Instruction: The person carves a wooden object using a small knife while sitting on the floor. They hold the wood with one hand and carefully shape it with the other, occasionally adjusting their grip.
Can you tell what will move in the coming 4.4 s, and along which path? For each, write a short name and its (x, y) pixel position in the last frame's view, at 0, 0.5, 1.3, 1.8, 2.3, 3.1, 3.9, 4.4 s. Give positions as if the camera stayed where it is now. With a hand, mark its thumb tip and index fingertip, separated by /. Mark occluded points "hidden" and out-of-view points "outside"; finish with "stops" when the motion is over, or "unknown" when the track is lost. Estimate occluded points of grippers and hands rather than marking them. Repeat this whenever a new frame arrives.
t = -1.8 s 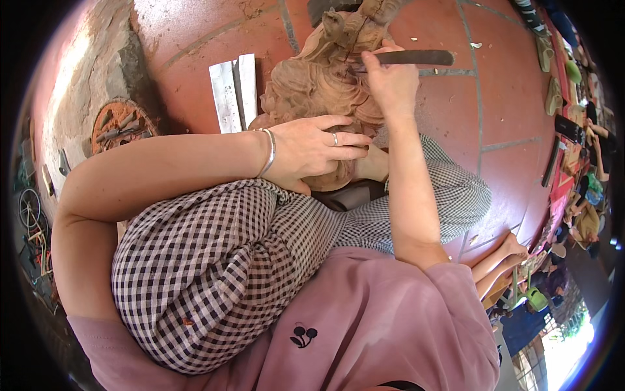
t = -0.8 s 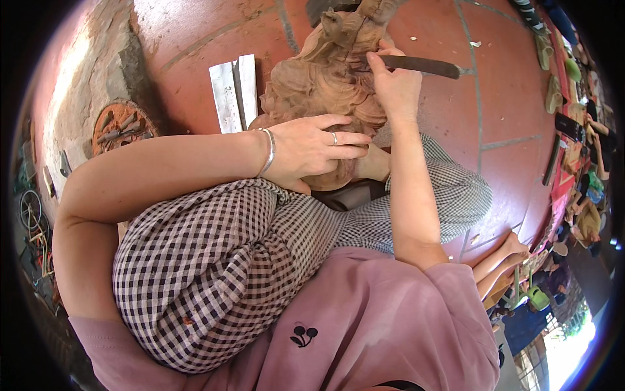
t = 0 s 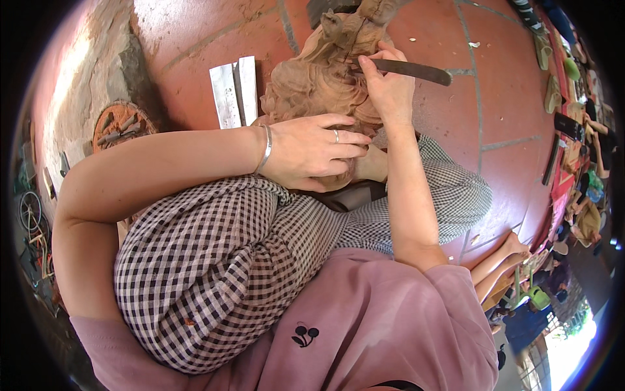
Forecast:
flat metal carving knife: (405, 68) (313, 79) (313, 73) (307, 74) (322, 59) (321, 68) (308, 68) (408, 107)
carved wooden statue: (327, 86) (343, 94) (340, 93) (340, 92) (340, 93) (341, 93) (339, 92) (336, 80)
left hand: (321, 188)/(347, 165) (341, 81)/(337, 78) (332, 78)/(330, 78) (328, 75)/(321, 77) (344, 66)/(340, 69) (344, 70)/(342, 70) (332, 69)/(328, 72) (362, 140)/(384, 109)
right hand: (364, 58)/(373, 60) (335, 81)/(346, 54) (316, 98)/(347, 63) (312, 100)/(341, 63) (318, 93)/(358, 56) (317, 94)/(352, 57) (314, 100)/(344, 60) (377, 74)/(376, 71)

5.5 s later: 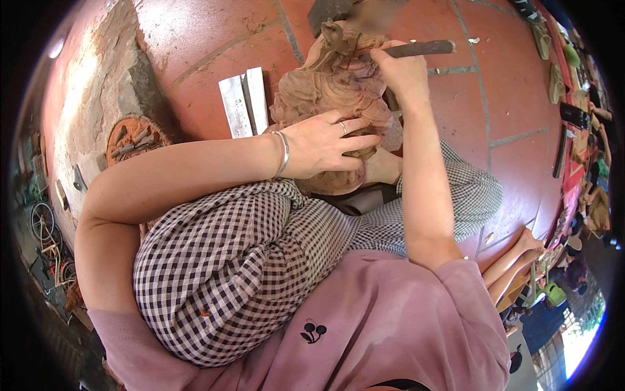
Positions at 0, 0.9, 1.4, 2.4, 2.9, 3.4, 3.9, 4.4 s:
flat metal carving knife: (410, 50) (402, 47) (414, 45) (417, 50) (431, 94) (414, 92) (423, 87) (408, 89)
right hand: (375, 50)/(380, 52) (373, 50)/(378, 50) (379, 49)/(382, 48) (380, 51)/(384, 51) (406, 73)/(406, 75) (377, 77)/(379, 76) (383, 72)/(383, 72) (376, 76)/(377, 73)

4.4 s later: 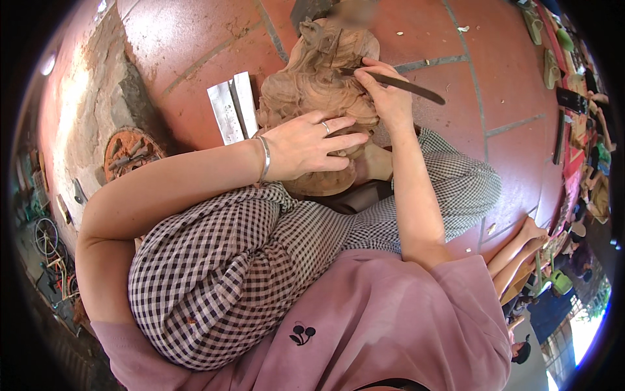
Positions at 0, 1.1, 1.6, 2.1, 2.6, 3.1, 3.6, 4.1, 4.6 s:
flat metal carving knife: (395, 83) (372, 79) (371, 81) (368, 79) (330, 92) (320, 106) (303, 113) (315, 107) (328, 111)
carved wooden statue: (322, 92) (329, 69) (327, 71) (329, 71) (331, 73) (331, 73) (332, 72) (329, 74) (325, 76)
left hand: (321, 163)/(336, 159) (311, 159)/(339, 158) (311, 158)/(339, 156) (311, 160)/(341, 155) (331, 130)/(333, 82) (340, 117)/(338, 99) (320, 109)/(325, 105) (329, 106)/(333, 102) (336, 125)/(333, 120)
right hand: (361, 72)/(362, 69) (343, 71)/(347, 71) (342, 71)/(346, 74) (350, 68)/(355, 64) (332, 80)/(343, 77) (333, 87)/(342, 81) (325, 99)/(330, 88) (334, 93)/(340, 87) (342, 99)/(340, 80)

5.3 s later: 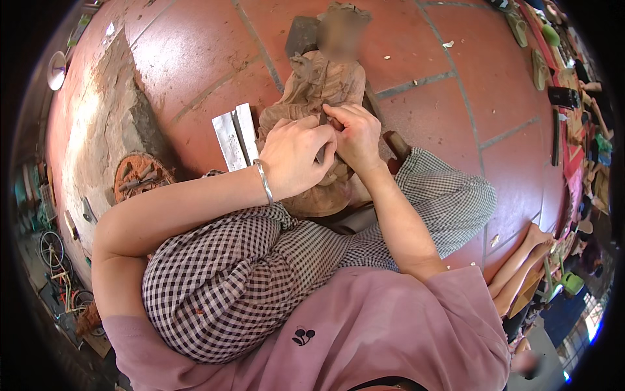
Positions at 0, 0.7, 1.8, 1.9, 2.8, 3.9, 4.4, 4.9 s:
flat metal carving knife: (322, 139) (336, 137) (381, 115) (381, 116) (373, 92) (374, 78) (371, 77) (354, 85)
carved wooden statue: (319, 106) (316, 105) (311, 120) (311, 121) (307, 127) (309, 126) (309, 125) (318, 111)
left hand: (327, 147)/(324, 146) (341, 159)/(347, 138) (305, 207)/(315, 207) (305, 207)/(315, 207) (306, 210)/(311, 213) (306, 208)/(309, 211) (308, 205)/(314, 209) (299, 216)/(317, 214)
right hand: (331, 126)/(328, 109) (330, 116)/(333, 105) (356, 96)/(358, 92) (356, 96)/(359, 91) (333, 110)/(336, 110) (341, 105)/(342, 107) (339, 105)/(340, 108) (326, 116)/(333, 113)

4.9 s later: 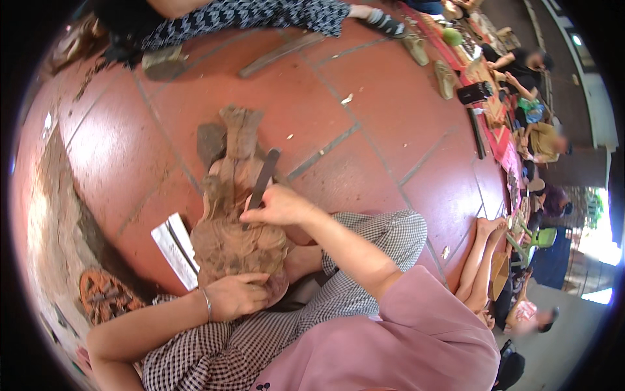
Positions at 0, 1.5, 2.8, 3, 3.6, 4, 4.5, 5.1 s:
flat metal carving knife: (263, 180) (255, 172) (258, 173) (266, 171) (268, 175) (271, 169) (272, 177) (261, 182)
left hand: (249, 310)/(263, 303) (227, 301)/(253, 290) (257, 301)/(274, 288) (258, 299)/(274, 286) (262, 300)/(276, 286) (259, 300)/(275, 286) stops
right hand: (245, 218)/(251, 209) (233, 206)/(255, 198) (241, 203)/(255, 199) (242, 204)/(256, 202) (245, 202)/(253, 200) (246, 200)/(253, 199) (246, 203)/(253, 202) (237, 208)/(249, 206)

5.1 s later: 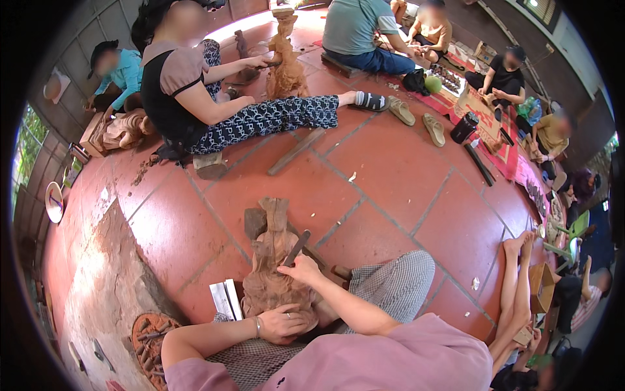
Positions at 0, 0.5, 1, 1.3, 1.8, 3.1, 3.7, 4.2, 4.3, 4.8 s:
flat metal carving knife: (295, 250) (300, 244) (297, 241) (297, 240) (295, 244) (299, 240) (271, 245) (271, 247) (266, 244) (273, 239)
right hand: (278, 269)/(288, 269) (282, 267)/(287, 266) (280, 261)/(284, 260) (280, 262)/(284, 261) (279, 265)/(284, 264) (285, 260)/(285, 258) (285, 270)/(280, 268) (278, 274)/(274, 271) stops

